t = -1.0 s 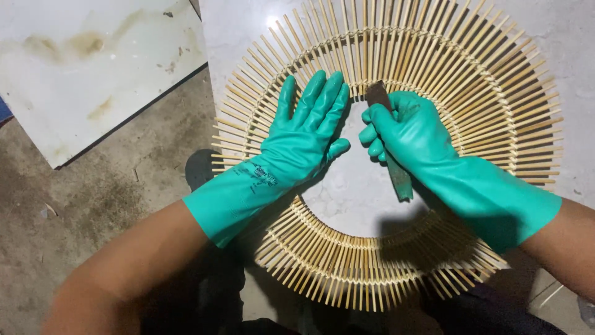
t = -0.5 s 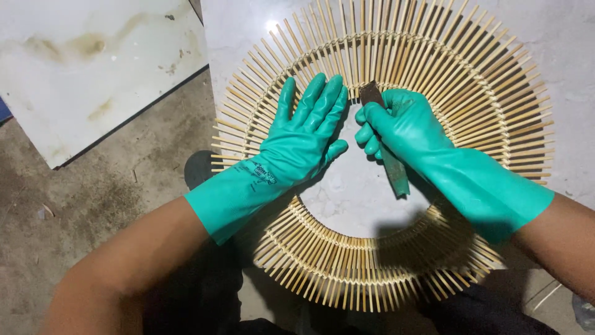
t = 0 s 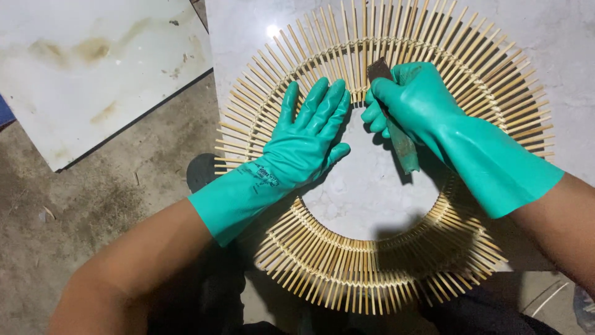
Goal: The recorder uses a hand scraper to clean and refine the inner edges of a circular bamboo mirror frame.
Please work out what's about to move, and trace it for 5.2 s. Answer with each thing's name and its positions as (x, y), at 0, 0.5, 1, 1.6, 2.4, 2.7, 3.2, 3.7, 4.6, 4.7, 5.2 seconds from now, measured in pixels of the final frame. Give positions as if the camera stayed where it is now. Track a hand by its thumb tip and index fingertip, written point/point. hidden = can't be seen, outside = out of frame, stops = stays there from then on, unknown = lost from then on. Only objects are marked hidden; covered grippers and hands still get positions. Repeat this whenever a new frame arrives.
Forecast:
flat metal hand scraper: (393, 117) (399, 118) (410, 120) (400, 120) (385, 104) (382, 110) (398, 149) (395, 142) (398, 121) (400, 118) (393, 110)
left hand: (346, 150)/(344, 97) (344, 149)/(342, 94) (345, 148)/(342, 92) (344, 149)/(341, 92) (348, 159)/(343, 102) stops
right hand: (372, 79)/(374, 99) (378, 86)/(377, 102) (388, 85)/(387, 103) (379, 85)/(378, 104) (364, 74)/(362, 88) (361, 82)/(359, 95) (374, 116)/(372, 134) (372, 107)/(372, 126) (374, 86)/(373, 105) (380, 85)/(376, 103) (375, 77)/(373, 91)

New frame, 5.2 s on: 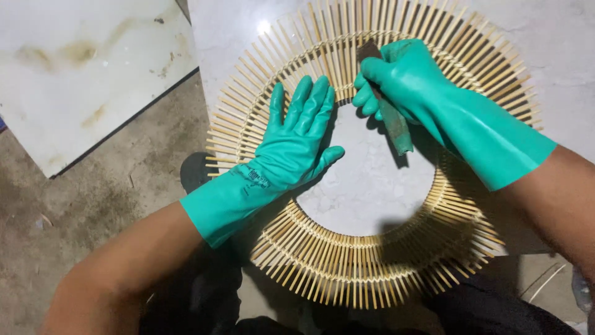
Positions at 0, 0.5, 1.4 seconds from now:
flat metal hand scraper: (385, 99) (388, 106) (394, 136)
left hand: (341, 153)/(328, 91) (341, 152)/(325, 90) (343, 160)/(319, 101)
right hand: (365, 66)/(364, 80) (368, 74)/(366, 90) (375, 107)/(372, 120)

